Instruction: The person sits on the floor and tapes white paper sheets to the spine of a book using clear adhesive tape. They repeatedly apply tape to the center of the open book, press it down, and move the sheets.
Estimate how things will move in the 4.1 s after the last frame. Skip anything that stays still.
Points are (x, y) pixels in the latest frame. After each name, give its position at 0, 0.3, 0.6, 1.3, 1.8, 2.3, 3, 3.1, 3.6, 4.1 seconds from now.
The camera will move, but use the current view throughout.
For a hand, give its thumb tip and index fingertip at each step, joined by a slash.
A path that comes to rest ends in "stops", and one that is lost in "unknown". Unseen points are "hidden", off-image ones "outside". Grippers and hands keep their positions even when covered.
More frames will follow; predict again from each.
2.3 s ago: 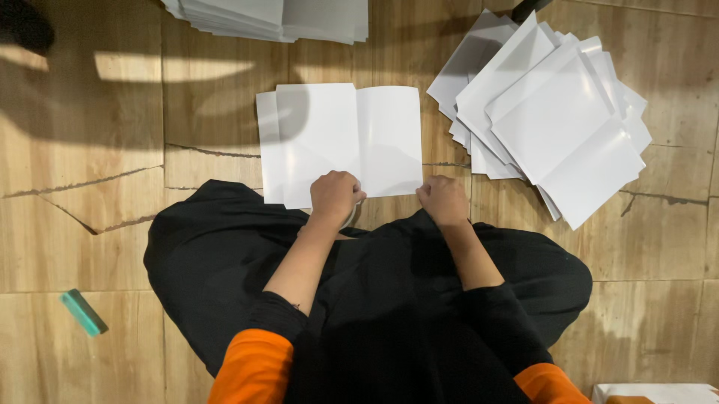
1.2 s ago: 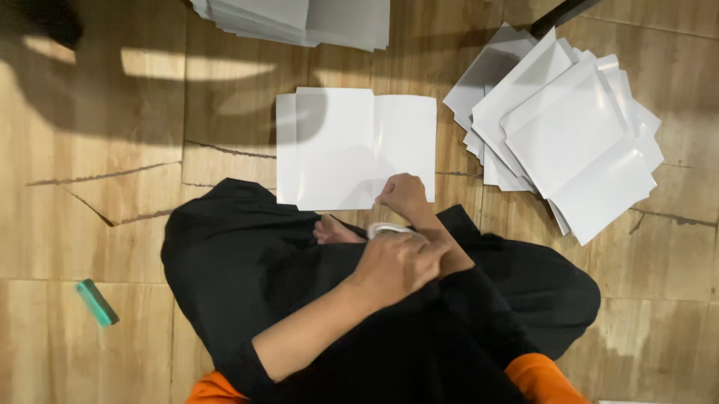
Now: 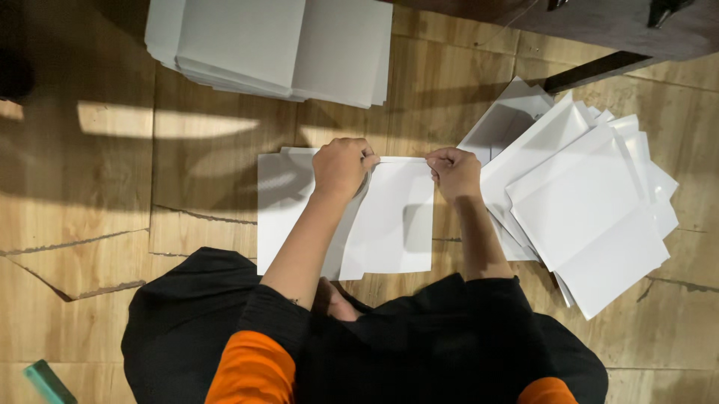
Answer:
roll of adhesive tape: (362, 185) (359, 188) (360, 191) (353, 210) (349, 246) (259, 249) (153, 195) (144, 191) (156, 180) (153, 184)
white folded paper sheet: (351, 213) (349, 213) (350, 215) (344, 213) (339, 221) (345, 219) (595, 210) stops
left hand: (374, 159)/(370, 160) (371, 159)/(367, 161) (369, 159)/(365, 161) (356, 179)/(361, 170) (358, 243)/(367, 231) (245, 234)/(245, 213) (91, 185)/(100, 176) (87, 184)/(89, 173) (100, 173)/(106, 159) (125, 193)/(104, 184)
right hand: (430, 162)/(428, 158) (432, 162)/(429, 157) (435, 156)/(442, 158) (376, 156)/(381, 157) (409, 195)/(431, 184) (421, 237)/(440, 226) (374, 73)/(387, 80) (371, 49)/(384, 60) (383, 47)/(388, 58) (406, 126)/(421, 110)

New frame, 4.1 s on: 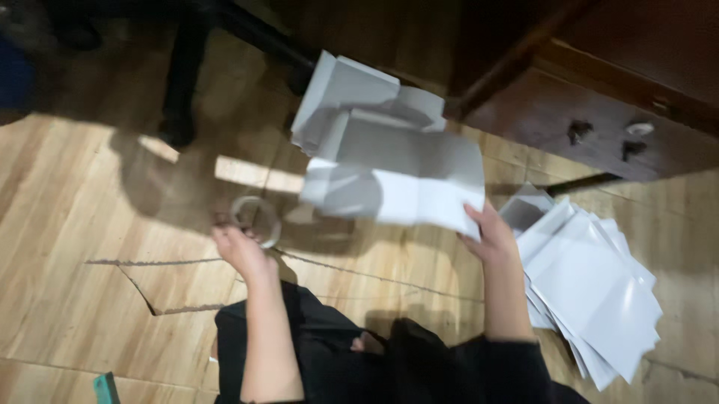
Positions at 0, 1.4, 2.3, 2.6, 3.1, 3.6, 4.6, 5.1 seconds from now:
roll of adhesive tape: (255, 222) hidden (390, 277) (392, 287) (447, 324) (463, 333) (418, 315) (411, 334)
stack of white folded sheets: (393, 180) (439, 272) (411, 262) stops
white folded paper sheet: hidden hidden (425, 269) (415, 264) (443, 273) (443, 273) (408, 262) (411, 261)
left hand: (235, 226)/(218, 217) (404, 286)/(377, 268) (414, 324)/(419, 284) (413, 323)/(416, 295) (442, 304)/(450, 279) (462, 317)/(472, 295) (425, 317)/(421, 317) (421, 314)/(416, 314)
right hand: (459, 203)/(466, 194) (483, 298)/(483, 292) (453, 333)/(478, 288) (456, 321)/(458, 305) (497, 307)/(478, 303) (480, 320)/(473, 325) (460, 319)/(464, 323) (462, 314)/(482, 309)

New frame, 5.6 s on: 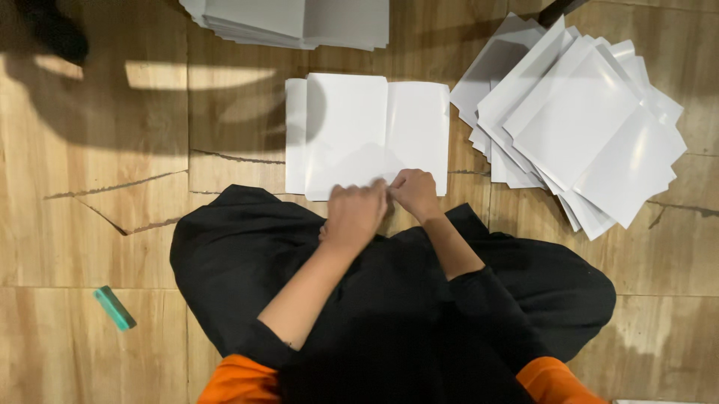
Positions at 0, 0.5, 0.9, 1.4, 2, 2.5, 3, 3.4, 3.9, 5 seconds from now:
roll of adhesive tape: (384, 211) (394, 183) (391, 132) (385, 83) (383, 84) (382, 110) (377, 118) (382, 117) (392, 119) (383, 132)
white folded paper sheet: (367, 137) (368, 133) (368, 133) (368, 133) (369, 128) (372, 133) (369, 149) (369, 145) (367, 146) (369, 151)
left hand: (381, 195)/(380, 195) (406, 181)/(413, 171) (403, 128)/(400, 126) (393, 83)/(391, 87) (391, 81)/(388, 86) (401, 108)/(397, 104) (386, 116)/(382, 117) (390, 111)/(385, 118) (401, 135)/(386, 112) (394, 110)/(387, 115)
right hand: (391, 191)/(392, 189) (435, 139)/(402, 164) (451, 134)/(446, 134) (448, 98)/(446, 100) (450, 91)/(444, 95) (455, 120)/(457, 126) (446, 126)/(443, 131) (453, 122)/(450, 126) (451, 124)/(447, 129) (449, 123)/(444, 130)

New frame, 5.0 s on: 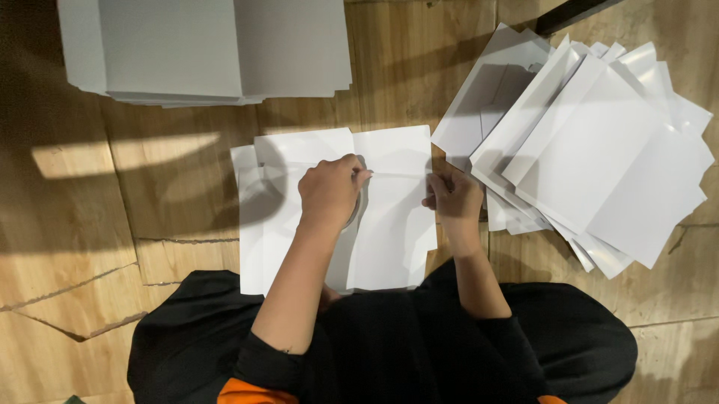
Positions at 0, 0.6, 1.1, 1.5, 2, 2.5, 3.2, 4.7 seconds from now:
roll of adhesive tape: (355, 200) (364, 195) (359, 192) (355, 210) (354, 212) (360, 205) (353, 207) (269, 263)
left hand: (365, 174)/(358, 177) (366, 170)/(358, 175) (368, 184)/(357, 186) (370, 175)/(355, 179) (365, 174)/(352, 178) (363, 175)/(353, 179) (350, 183)/(355, 191) (276, 256)/(271, 241)
right hand: (432, 178)/(428, 183) (436, 175)/(432, 175) (442, 183)/(439, 185) (437, 182)/(432, 183) (430, 177)/(430, 180) (410, 179)/(430, 178) (384, 193)/(379, 181) (404, 235)/(442, 221)

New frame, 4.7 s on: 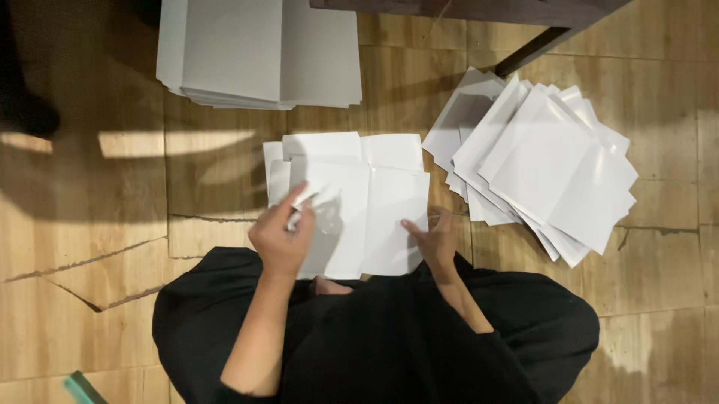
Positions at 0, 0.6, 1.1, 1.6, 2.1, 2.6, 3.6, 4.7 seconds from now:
roll of adhesive tape: (300, 209) (342, 237) (334, 234) (301, 226) (318, 217) (358, 237) (357, 253) (358, 256)
white folded paper sheet: (354, 220) (346, 214) (345, 213) (509, 159) (549, 159) stops
left hand: (305, 205)/(304, 189) (340, 208)/(334, 188) (333, 209)/(326, 191) (283, 196)/(291, 171) (316, 201)/(312, 180) (362, 216)/(366, 206) (368, 245)/(364, 246) (362, 244)/(357, 242)
right hand: (400, 223)/(431, 210) (382, 201)/(404, 170) (403, 206)/(430, 195) (588, 185)/(607, 188) (408, 245)/(412, 211) (420, 219)/(411, 215) (421, 232)/(424, 231) (372, 240)/(372, 237)

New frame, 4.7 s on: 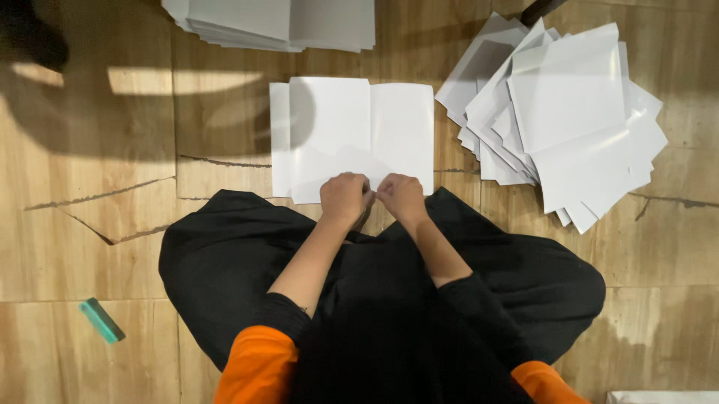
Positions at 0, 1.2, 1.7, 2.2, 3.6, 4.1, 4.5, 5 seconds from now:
roll of adhesive tape: (364, 204) (365, 156) (363, 78) (362, 95) (361, 115) (323, 139) (318, 147) (362, 217)
left hand: (369, 192)/(364, 191) (385, 142)/(384, 131) (373, 77)/(372, 80) (371, 84)/(367, 89) (392, 120)/(391, 123) (322, 123)/(322, 109) (322, 135)/(324, 122) (384, 202)/(400, 188)
right hand: (379, 193)/(380, 190) (419, 154)/(415, 159) (436, 88)/(433, 92) (432, 88)/(428, 96) (376, 88)/(379, 91) (392, 165)/(437, 140) (419, 153)/(434, 150) (424, 147)/(434, 139)

